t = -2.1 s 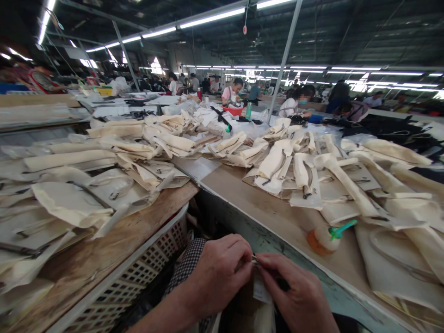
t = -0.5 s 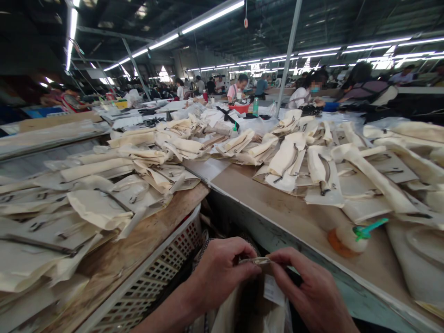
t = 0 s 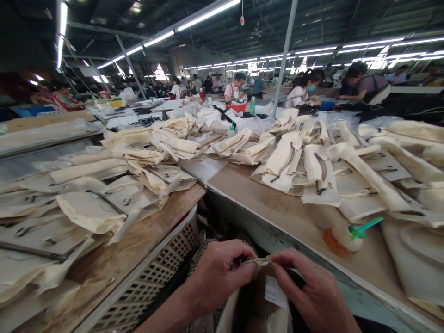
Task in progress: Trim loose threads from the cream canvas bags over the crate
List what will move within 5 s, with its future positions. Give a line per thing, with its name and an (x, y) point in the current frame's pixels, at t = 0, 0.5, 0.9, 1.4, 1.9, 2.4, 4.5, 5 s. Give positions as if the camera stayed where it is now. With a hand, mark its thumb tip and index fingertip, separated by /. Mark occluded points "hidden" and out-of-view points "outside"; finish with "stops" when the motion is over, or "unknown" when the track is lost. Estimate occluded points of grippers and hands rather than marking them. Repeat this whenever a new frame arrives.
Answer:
cream canvas bag with white label: (254, 299) (252, 299) (252, 299) (251, 297) (246, 299) (249, 301) (239, 295) (244, 301)
left hand: (254, 265)/(260, 270) (255, 269)/(260, 270) (257, 264)/(260, 275) (256, 264)/(256, 273) (251, 268)/(253, 270) (247, 268)/(252, 271) (243, 278)/(241, 265) (250, 265)/(248, 268)
right hand: (276, 267)/(271, 267) (270, 264)/(265, 266) (269, 266)/(261, 263) (262, 261)/(257, 269) (255, 259)/(253, 268) (256, 261)/(248, 264) (254, 260)/(246, 258) (251, 263)/(244, 256)

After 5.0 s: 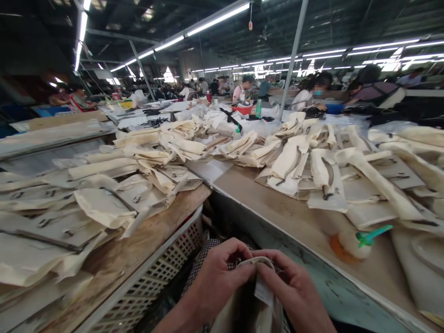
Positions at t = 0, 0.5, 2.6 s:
cream canvas bag with white label: (250, 299) (252, 304) (242, 293)
left hand: (256, 265)/(254, 268) (257, 267)/(258, 276) (247, 272)/(252, 264)
right hand: (257, 263)/(250, 256) (259, 265)/(251, 261) (260, 254)/(245, 256)

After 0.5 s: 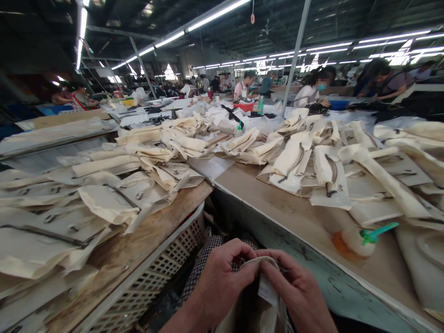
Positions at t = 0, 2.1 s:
cream canvas bag with white label: (254, 299) (243, 288)
left hand: (259, 263)/(260, 272) (249, 268)/(254, 261)
right hand: (261, 261)/(253, 257) (262, 250)/(247, 252)

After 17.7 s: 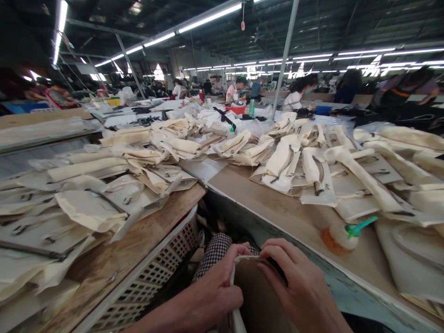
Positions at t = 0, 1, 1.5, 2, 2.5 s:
right hand: (265, 261)/(261, 263) (267, 257)/(261, 262) (267, 257)/(262, 268) (268, 262)/(263, 274) (267, 267)/(262, 281)

